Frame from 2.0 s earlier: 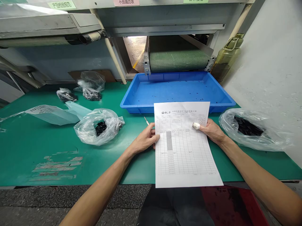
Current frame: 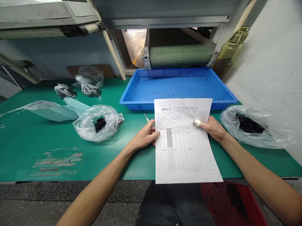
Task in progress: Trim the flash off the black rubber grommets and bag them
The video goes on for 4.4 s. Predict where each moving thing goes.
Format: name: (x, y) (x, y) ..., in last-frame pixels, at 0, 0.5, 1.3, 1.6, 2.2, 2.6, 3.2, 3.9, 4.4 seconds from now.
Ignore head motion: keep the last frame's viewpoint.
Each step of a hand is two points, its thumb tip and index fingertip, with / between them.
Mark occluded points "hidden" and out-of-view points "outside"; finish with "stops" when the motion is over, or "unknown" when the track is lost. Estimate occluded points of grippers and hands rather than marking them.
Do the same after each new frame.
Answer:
white printed paper form: (186, 139) (186, 139) (186, 139) (186, 139) (184, 139) (177, 139) (172, 134) (180, 132) (179, 131)
left hand: (161, 132)/(162, 124) (162, 132)/(162, 124) (162, 132)/(163, 123) (162, 132)/(163, 123) (160, 129)/(161, 122) (156, 125)/(156, 121) (152, 121)/(150, 118) (158, 128)/(158, 120) (157, 128)/(159, 124)
right hand: (194, 123)/(190, 116) (193, 123)/(190, 116) (194, 121)/(191, 114) (195, 120)/(192, 114) (195, 119)/(190, 116) (193, 122)/(188, 117) (191, 126)/(186, 123) (193, 120)/(188, 115) (192, 123)/(188, 117)

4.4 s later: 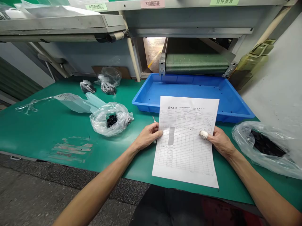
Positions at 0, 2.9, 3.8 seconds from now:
white printed paper form: (186, 139) (188, 145) (188, 140)

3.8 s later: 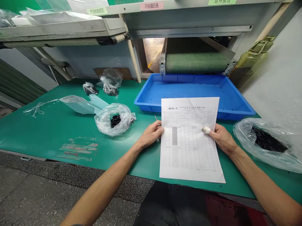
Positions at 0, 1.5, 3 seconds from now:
white printed paper form: (190, 137) (191, 137) (185, 127)

